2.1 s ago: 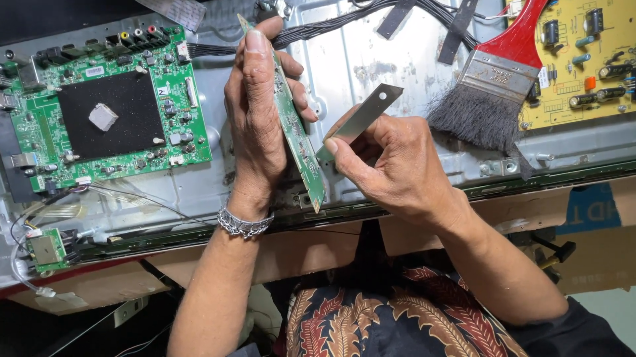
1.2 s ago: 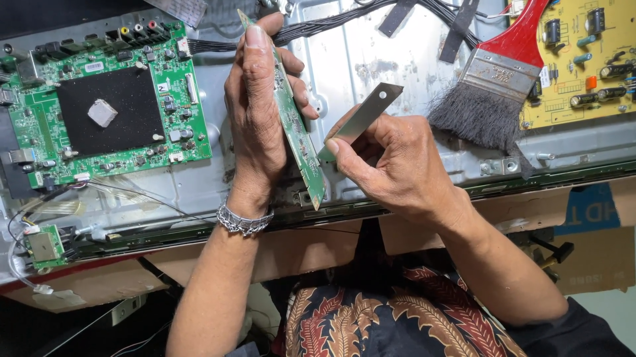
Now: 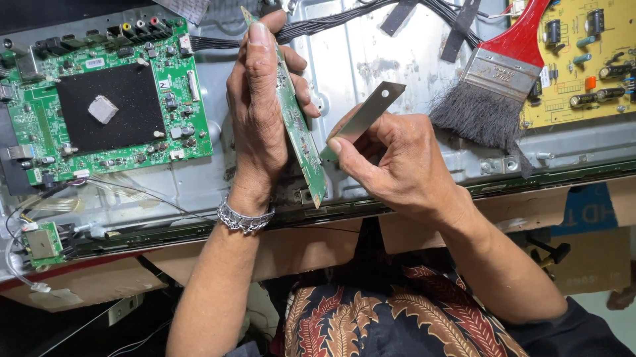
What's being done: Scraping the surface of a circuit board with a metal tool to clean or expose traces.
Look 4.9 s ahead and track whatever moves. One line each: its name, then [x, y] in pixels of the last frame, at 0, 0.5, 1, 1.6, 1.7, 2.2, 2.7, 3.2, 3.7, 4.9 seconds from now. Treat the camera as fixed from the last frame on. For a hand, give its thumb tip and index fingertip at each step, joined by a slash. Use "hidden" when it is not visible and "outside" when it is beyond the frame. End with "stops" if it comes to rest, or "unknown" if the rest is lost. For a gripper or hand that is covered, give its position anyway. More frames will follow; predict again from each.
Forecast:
metal cutter blade: [363, 119] [364, 119] [363, 121] [361, 121] [363, 118] [360, 105] stops
right hand: [335, 140]/[343, 154] [334, 139]/[344, 153] [335, 143]/[344, 155] [334, 144]/[345, 156] [335, 141]/[345, 152] [333, 130]/[349, 147] [333, 129]/[357, 149] [329, 119]/[314, 113] [331, 120]/[324, 125] [332, 125]/[332, 138]

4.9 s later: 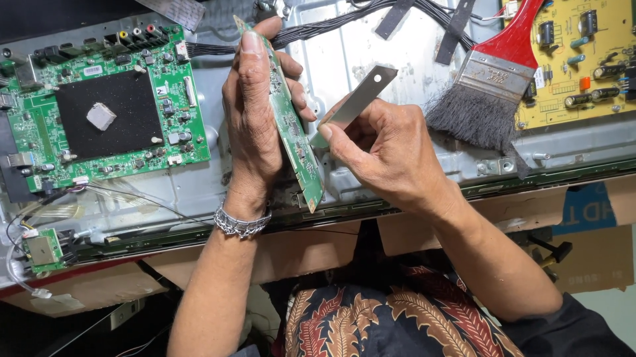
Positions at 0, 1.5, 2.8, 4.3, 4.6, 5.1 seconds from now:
metal cutter blade: [354, 105] [355, 106] [354, 108] [355, 115] [355, 120] [355, 120]
left hand: [246, 46]/[282, 22] [259, 44]/[285, 27] stops
right hand: [327, 129]/[327, 141] [326, 130]/[317, 128] [328, 135]/[336, 147] [330, 142]/[340, 154] stops

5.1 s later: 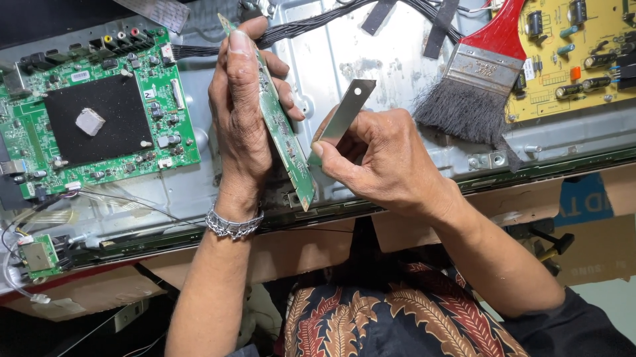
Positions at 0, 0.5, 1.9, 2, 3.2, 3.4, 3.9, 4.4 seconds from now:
metal cutter blade: [342, 119] [342, 119] [342, 117] [340, 120] [341, 102] stops
right hand: [318, 145]/[328, 155] [319, 146]/[328, 155] [319, 147]/[332, 156] [319, 148]/[331, 155] [314, 125]/[294, 112] [314, 125]/[296, 113] [315, 127]/[310, 131] [314, 125]/[297, 115]

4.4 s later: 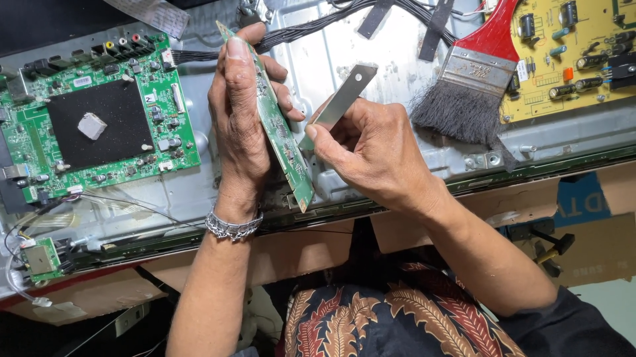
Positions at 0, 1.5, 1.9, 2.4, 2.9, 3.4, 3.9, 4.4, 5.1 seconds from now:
narrow green circuit board: [273, 122] [275, 122] [238, 131] [271, 347] [262, 125] stops
metal cutter blade: [338, 105] [338, 117] [371, 96] [377, 88] [346, 109] [341, 104] [338, 106] [339, 116] [339, 113]
left hand: [232, 53]/[264, 29] [234, 53]/[265, 31] [157, 69]/[231, 21] [265, 346]/[339, 156] [208, 59]/[244, 20] [219, 59]/[246, 19] stops
right hand: [313, 127]/[296, 117] [317, 142]/[326, 153] [333, 119]/[335, 125] [342, 108]/[339, 108] [313, 136]/[317, 140] [313, 129]/[323, 145] [313, 133]/[326, 146] [314, 140]/[326, 156] [314, 139]/[324, 153]

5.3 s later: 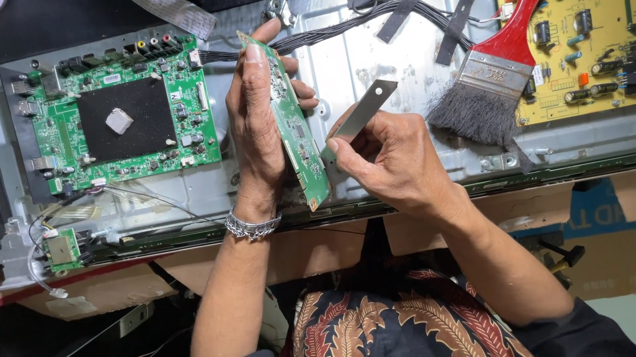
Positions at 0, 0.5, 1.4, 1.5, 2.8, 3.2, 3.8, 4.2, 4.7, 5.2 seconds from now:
metal cutter blade: [359, 118] [358, 123] [357, 120] [358, 122] [358, 123] [357, 122] [359, 112] [358, 110] [359, 109] [364, 106]
right hand: [333, 143]/[341, 156] [332, 147]/[340, 158] [332, 148]/[340, 159] [333, 149]/[340, 159] [331, 150]/[339, 159] [329, 149]/[339, 160] [330, 138]/[342, 150] [332, 135]/[342, 145] [332, 134]/[342, 145] [336, 130]/[344, 142]

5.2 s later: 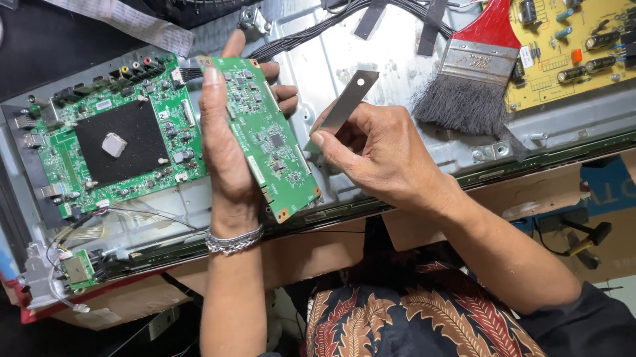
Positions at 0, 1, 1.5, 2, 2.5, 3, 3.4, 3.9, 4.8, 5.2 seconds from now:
narrow green circuit board: [262, 134] [265, 137] [274, 131] stops
left hand: [207, 78]/[240, 35] [202, 81]/[247, 44] [206, 70]/[256, 39] stops
right hand: [316, 137]/[326, 147] [319, 133]/[326, 139] [320, 129]/[323, 138] [323, 134]/[327, 141] [320, 134]/[325, 141] [323, 140]/[329, 145] [323, 143]/[329, 149] [324, 146]/[329, 151] [325, 148]/[332, 158] [328, 156]/[332, 161]

